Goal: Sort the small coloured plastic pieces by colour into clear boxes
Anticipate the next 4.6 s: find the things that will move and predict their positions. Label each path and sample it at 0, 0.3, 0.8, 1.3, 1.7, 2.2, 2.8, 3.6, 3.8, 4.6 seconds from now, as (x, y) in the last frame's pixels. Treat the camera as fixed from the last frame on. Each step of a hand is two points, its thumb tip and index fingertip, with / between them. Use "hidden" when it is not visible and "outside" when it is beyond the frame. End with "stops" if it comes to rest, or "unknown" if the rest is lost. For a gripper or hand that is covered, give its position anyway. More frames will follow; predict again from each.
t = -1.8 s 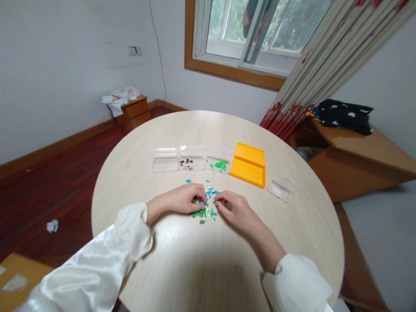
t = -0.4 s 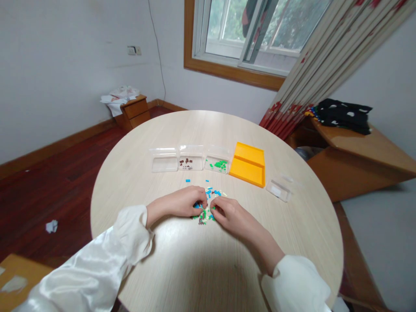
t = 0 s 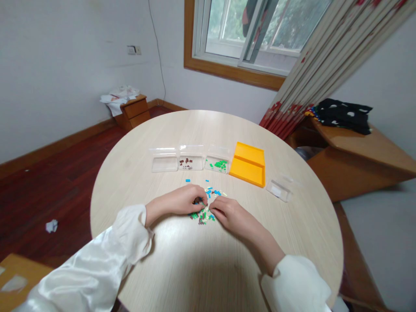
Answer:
small green plastic piece: hidden (208, 212) (208, 207) (222, 164) (219, 163) hidden hidden hidden hidden hidden
small green plastic piece: hidden (206, 201) (205, 191) (202, 186) (202, 181) (199, 177) (222, 163) hidden hidden hidden
left hand: (200, 206)/(206, 209) (202, 202)/(205, 204) (202, 192)/(206, 195) (204, 187)/(198, 194) (203, 182)/(199, 185) (204, 180)/(195, 176) (201, 204)/(200, 207) (191, 209)/(196, 213) (188, 210)/(195, 213) (192, 207)/(196, 212)
right hand: (212, 209)/(208, 214) (209, 211)/(207, 216) (209, 208)/(206, 212) (223, 164)/(220, 165) (221, 165)/(216, 165) (198, 181)/(196, 181) (223, 164)/(219, 161) (208, 214)/(201, 215) (208, 212)/(202, 215) (208, 216)/(202, 216)

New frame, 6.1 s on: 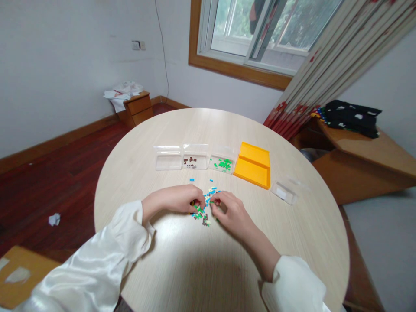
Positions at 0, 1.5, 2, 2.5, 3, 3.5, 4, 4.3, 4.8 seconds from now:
left hand: (194, 210)/(201, 214) (201, 195)/(200, 201) (199, 181)/(199, 186) (201, 182)/(200, 187) (216, 194)/(208, 195) (215, 190)/(208, 192) (217, 189)/(210, 190) (217, 188)/(210, 185) (216, 186)/(213, 187)
right hand: (214, 204)/(210, 204) (204, 210)/(200, 211) (205, 213)/(197, 214) (209, 204)/(207, 208) (213, 197)/(207, 191) (214, 195)/(212, 194) (216, 194)/(214, 192) (214, 193)/(214, 193) (213, 192)/(211, 187)

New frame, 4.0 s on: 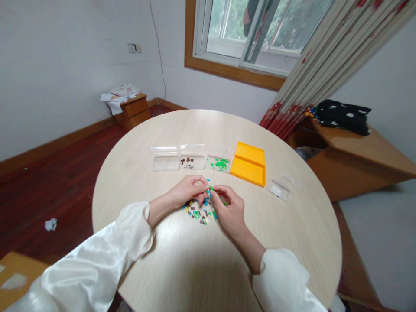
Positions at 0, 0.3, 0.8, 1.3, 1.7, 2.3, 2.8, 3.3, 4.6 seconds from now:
small green plastic piece: (211, 188) (211, 187) (210, 185) (210, 185) (215, 179) (228, 162) hidden hidden hidden
small green plastic piece: hidden hidden hidden hidden hidden (225, 205) (225, 205) (225, 205) (217, 212)
left hand: (213, 187)/(207, 188) (213, 186)/(207, 184) (212, 184)/(210, 185) (214, 186)/(207, 188) (210, 178)/(208, 180) (202, 172)/(201, 176) (207, 187)/(206, 188) (199, 210)/(203, 213) (197, 206)/(203, 211)
right hand: (212, 192)/(210, 191) (211, 192)/(210, 191) (209, 190)/(208, 186) (208, 188)/(207, 187) (215, 181)/(214, 180) (229, 161)/(226, 156) (226, 172)/(221, 170) (230, 206)/(219, 206) (219, 212)/(215, 216)

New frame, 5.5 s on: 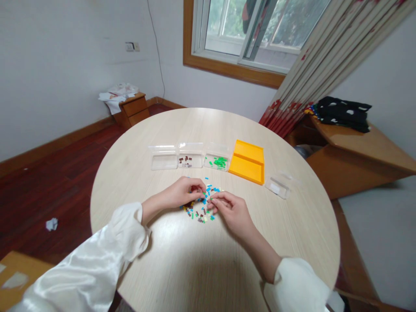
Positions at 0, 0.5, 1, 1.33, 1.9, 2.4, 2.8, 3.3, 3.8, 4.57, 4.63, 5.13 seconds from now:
small green plastic piece: (210, 201) (208, 196) (208, 195) (213, 185) (224, 158) hidden hidden hidden hidden hidden hidden hidden
left hand: (204, 195)/(204, 196) (207, 196)/(207, 197) (209, 196)/(208, 195) (204, 186)/(208, 187) (196, 174)/(197, 177) (205, 205)/(207, 206) (210, 211)/(209, 214) (209, 212)/(209, 214) (208, 205)/(207, 209) (206, 206)/(207, 206) (206, 205)/(207, 207) (205, 217)/(212, 223)
right hand: (211, 198)/(209, 201) (208, 195)/(205, 193) (207, 196)/(206, 193) (214, 187)/(212, 184) (226, 158)/(222, 156) (223, 159)/(219, 156) stops

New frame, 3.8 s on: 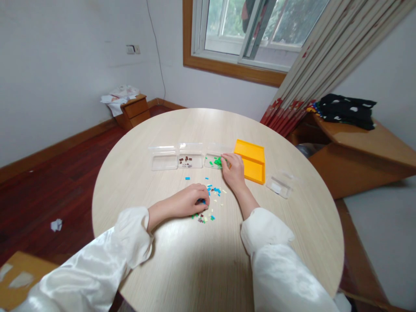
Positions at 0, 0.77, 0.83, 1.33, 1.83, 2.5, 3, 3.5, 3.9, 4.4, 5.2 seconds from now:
small green plastic piece: (212, 217) (212, 217) (212, 217) (209, 217) (209, 210) (208, 201) (202, 189) (197, 178) (197, 180) hidden hidden
left hand: (207, 206)/(207, 210) (206, 206)/(207, 206) (206, 205)/(207, 207) (205, 217)/(212, 223) unknown
right hand: (222, 159)/(219, 157) (222, 158)/(219, 157) (222, 158)/(219, 157) (222, 158)/(219, 157) (221, 158)/(218, 158) (222, 166)/(218, 167) (205, 226)/(204, 227) (206, 219)/(205, 224) (203, 220)/(199, 220) (203, 219)/(199, 222) (204, 218)/(203, 222)

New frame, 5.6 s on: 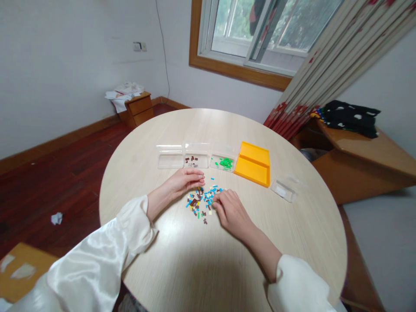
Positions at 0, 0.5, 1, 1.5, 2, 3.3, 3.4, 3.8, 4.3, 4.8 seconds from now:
small green plastic piece: (213, 202) (232, 162) hidden hidden hidden hidden hidden hidden hidden hidden
left hand: (204, 178)/(202, 175) (202, 175)/(200, 173) (202, 177)/(199, 175) (204, 180)/(200, 177) (204, 182)/(203, 175) (197, 177)/(198, 172) (197, 176)/(197, 171) (194, 175)/(194, 169) stops
right hand: (216, 202)/(213, 206) (232, 162)/(230, 162) (214, 173)/(212, 171) (201, 181)/(197, 176) (204, 181)/(200, 180) (225, 166)/(221, 163) (223, 169)/(218, 167) (217, 186)/(212, 189) (223, 182)/(221, 182) (229, 175)/(227, 175)

